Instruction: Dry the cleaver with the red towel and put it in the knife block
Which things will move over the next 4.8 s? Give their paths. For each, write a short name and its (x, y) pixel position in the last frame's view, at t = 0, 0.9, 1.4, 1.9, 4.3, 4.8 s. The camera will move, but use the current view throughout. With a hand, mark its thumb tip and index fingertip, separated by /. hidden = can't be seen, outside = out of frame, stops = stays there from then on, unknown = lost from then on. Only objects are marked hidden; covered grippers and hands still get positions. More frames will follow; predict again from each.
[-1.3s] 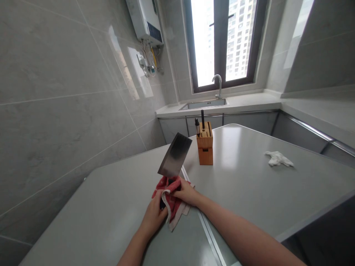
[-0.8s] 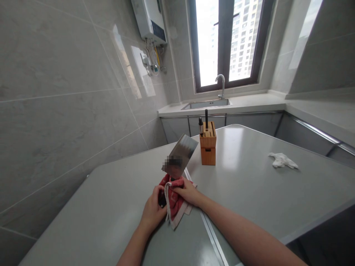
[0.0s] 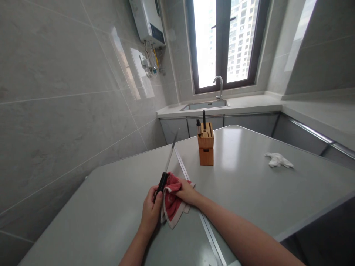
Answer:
steel cleaver with black handle: (168, 163) (209, 111) (215, 120) hidden (215, 126) (215, 126)
red towel with white trim: (175, 199) (172, 199) (172, 199) (172, 199) (192, 184) (181, 227)
left hand: (161, 192)/(163, 188) (199, 136)/(185, 126) (222, 128)/(195, 130) (232, 111)/(227, 107) unknown
right hand: (169, 191)/(168, 186) (172, 193)/(171, 187) (171, 193)/(170, 186) (171, 192)/(169, 185) (192, 154)/(186, 158) (202, 186)/(196, 187)

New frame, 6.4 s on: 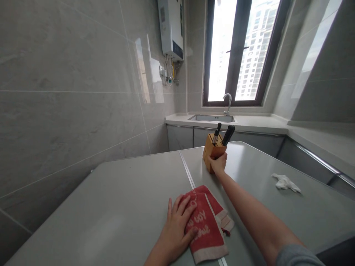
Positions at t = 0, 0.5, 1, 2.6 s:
left hand: (198, 229)/(198, 206) (187, 214)/(189, 210) (193, 195)/(192, 198) (216, 250)/(213, 222)
right hand: (209, 156)/(223, 152) (204, 153)/(216, 149) (217, 161)/(226, 153) unknown

